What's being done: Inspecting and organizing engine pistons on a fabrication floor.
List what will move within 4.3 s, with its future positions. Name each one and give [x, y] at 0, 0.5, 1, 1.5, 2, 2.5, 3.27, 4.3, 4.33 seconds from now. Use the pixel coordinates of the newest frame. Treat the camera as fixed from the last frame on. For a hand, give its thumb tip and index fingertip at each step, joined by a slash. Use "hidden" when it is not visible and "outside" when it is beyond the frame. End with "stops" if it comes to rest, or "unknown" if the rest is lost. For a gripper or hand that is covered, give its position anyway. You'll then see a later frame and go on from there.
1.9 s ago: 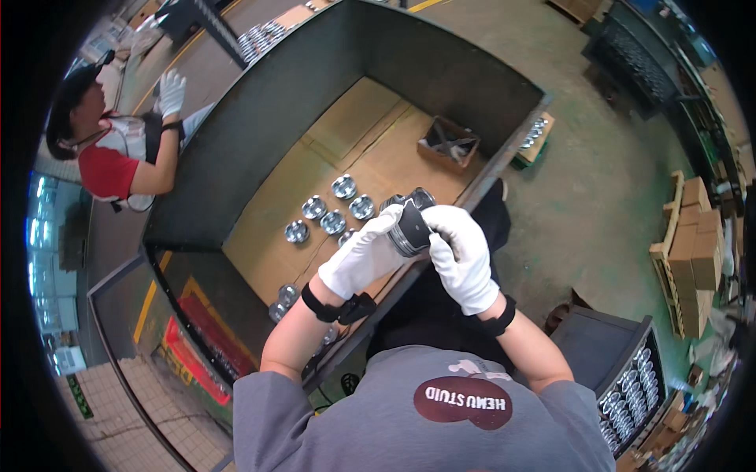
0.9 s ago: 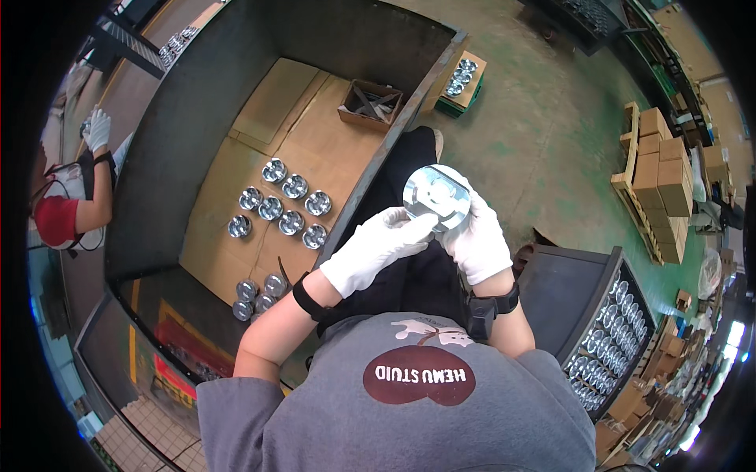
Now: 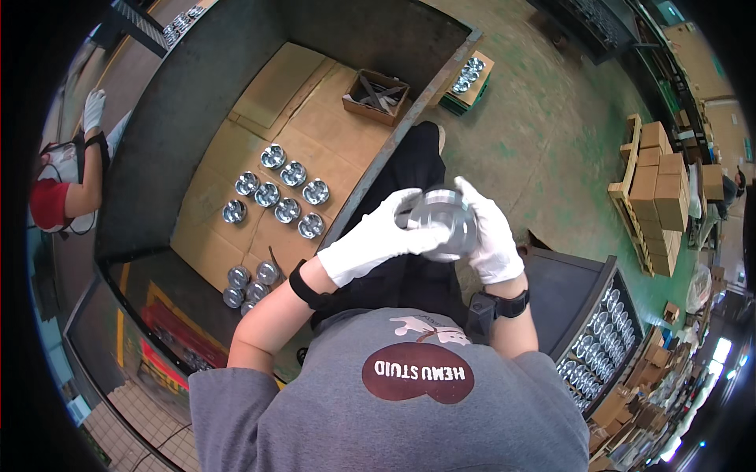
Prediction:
silver engine piston: [443, 224] [433, 218] [426, 193] [411, 190] [413, 182] [416, 197] [425, 185] [429, 215] [428, 215]
left hand: [435, 232]/[428, 203] [425, 215]/[429, 204] [420, 220]/[415, 185] [422, 210]/[401, 168] [414, 207]/[393, 165] [429, 225]/[414, 176] [402, 217]/[397, 171] [433, 242]/[419, 182] [433, 243]/[420, 183]
right hand: [470, 191]/[448, 185] [476, 163]/[460, 167] [396, 228]/[399, 194] [461, 183]/[437, 171] [461, 172]/[400, 173] [441, 184]/[410, 185] [402, 211]/[455, 168] [472, 172]/[440, 162] [471, 172]/[438, 163]

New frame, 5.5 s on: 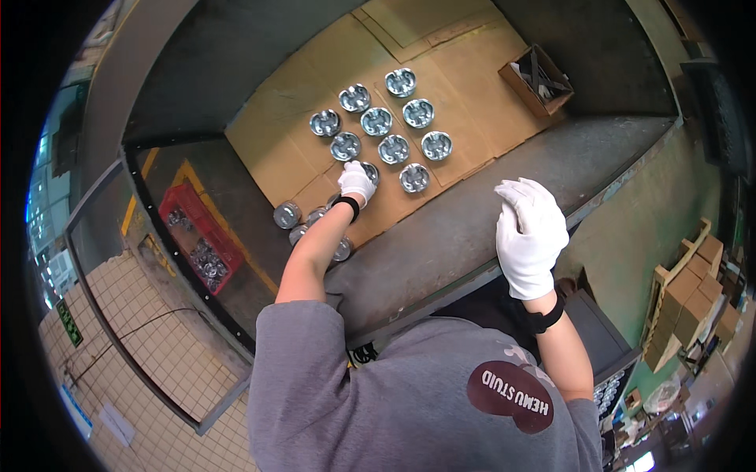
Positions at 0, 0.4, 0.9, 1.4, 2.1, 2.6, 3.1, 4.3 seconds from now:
silver engine piston: hidden [331, 210] [432, 204] [612, 295] [603, 288] [592, 296] [588, 313] [584, 320]
left hand: [374, 182]/[357, 167] [347, 207]/[335, 190] [429, 199]/[423, 183] [575, 311]/[569, 266] [577, 299]/[565, 274] [577, 304]/[568, 255] [575, 294]/[567, 280] [574, 291]/[568, 278]
right hand: [515, 203]/[507, 192] [516, 205]/[507, 196] [512, 208]/[513, 198] [625, 267]/[621, 245] [621, 277]/[611, 261] [613, 271]/[601, 258] [613, 281]/[593, 265] [623, 288]/[587, 272]

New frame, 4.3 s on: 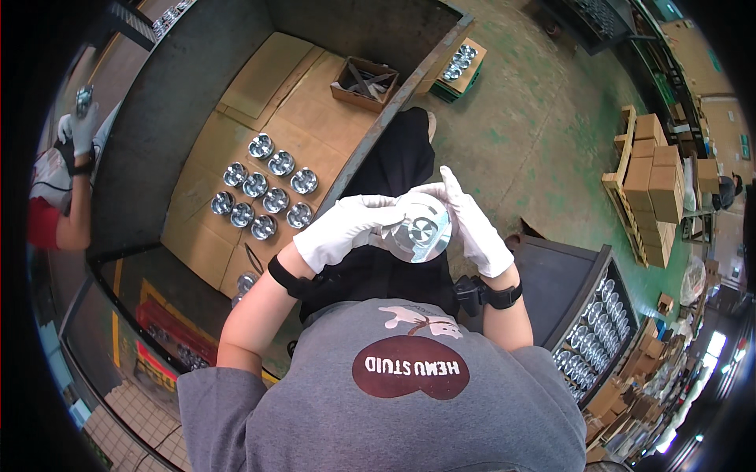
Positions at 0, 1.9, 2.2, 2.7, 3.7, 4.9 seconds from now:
silver engine piston: [417, 228] [424, 179] [427, 177] [414, 174] stops
left hand: [397, 211]/[404, 208] [402, 197]/[411, 195] [402, 192]/[413, 197] [384, 180]/[396, 181] [373, 173]/[389, 177] [402, 202]/[387, 159]
right hand: [450, 176]/[413, 191] [454, 174]/[444, 166] [457, 179]/[454, 175] [456, 183]/[441, 180] [447, 187]/[431, 183] [451, 167]/[426, 156]

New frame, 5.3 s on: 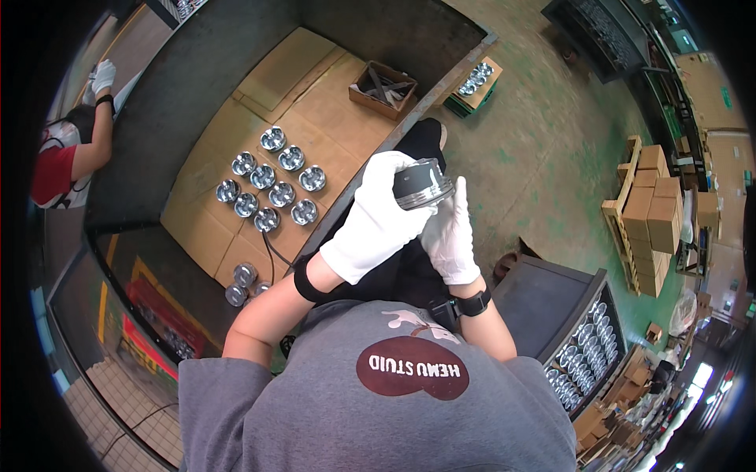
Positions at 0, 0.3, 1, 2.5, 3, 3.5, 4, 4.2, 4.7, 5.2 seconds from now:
silver engine piston: [422, 184] [432, 183] [446, 185] [459, 205] [538, 287] [572, 216] [657, 151] [697, 148] [677, 52] hidden
left hand: [426, 205]/[413, 165] [421, 209]/[416, 173] [412, 202]/[413, 167] [440, 231]/[434, 176] [380, 233]/[373, 197] [366, 200]/[365, 161] [535, 115]/[536, 92] [652, 125]/[644, 85] [648, 36]/[659, 58] outside
right hand: [465, 181]/[425, 172] [480, 184]/[431, 169] [418, 207]/[473, 172] [494, 179]/[466, 158] [549, 255]/[542, 234] [571, 207]/[565, 184] [641, 158]/[632, 140] [672, 146]/[664, 144] [692, 106]/[672, 90] [648, 15]/[639, 8]

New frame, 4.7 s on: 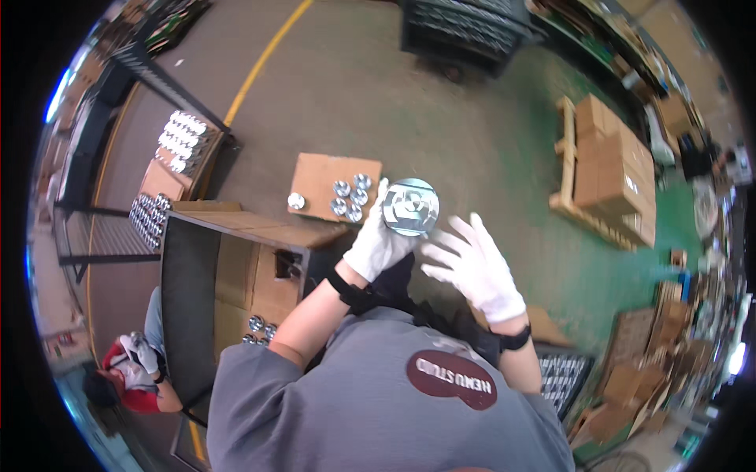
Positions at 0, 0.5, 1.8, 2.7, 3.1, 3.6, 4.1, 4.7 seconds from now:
silver engine piston: [410, 208] [336, 60] [216, 57] [162, 115] [168, 172] [165, 191] stops
left hand: [390, 186]/[423, 190] [318, 64]/[343, 54] [210, 70]/[212, 60] [154, 122]/[163, 120] [168, 174]/[167, 184] [166, 187]/[165, 192] [179, 173]/[182, 174] [286, 130]/[292, 131]
right hand: [481, 231]/[453, 219] [421, 78]/[402, 86] [229, 33]/[234, 40] [174, 79]/[177, 82] [164, 97]/[164, 104] [170, 100]/[171, 107] [165, 99]/[165, 106] [171, 84]/[177, 86]

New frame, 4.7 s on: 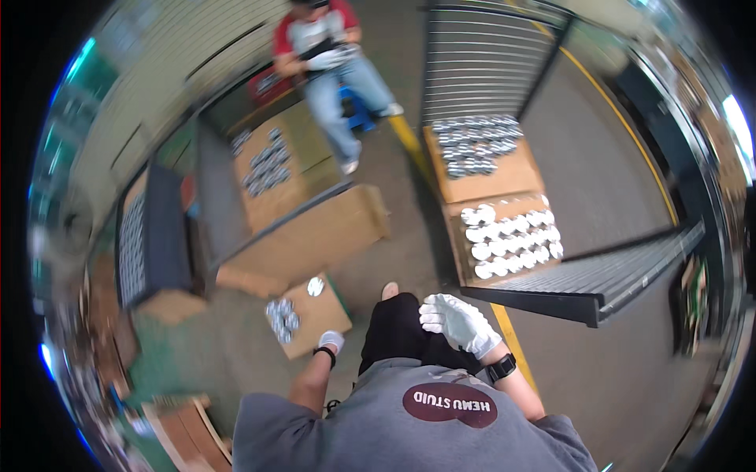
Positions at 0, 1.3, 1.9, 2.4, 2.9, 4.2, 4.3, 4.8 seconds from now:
left hand: [343, 336]/[343, 338] [302, 440]/[306, 437] [222, 389]/[225, 387] [177, 319]/[180, 323] [177, 240]/[180, 241] [172, 183]/[173, 186] stops
right hand: [449, 296]/[429, 302] [200, 393]/[203, 400] [153, 321]/[154, 327] [159, 259]/[159, 259] [176, 189]/[176, 189] [246, 161]/[252, 166] [253, 159]/[260, 164] [252, 161]/[251, 163]

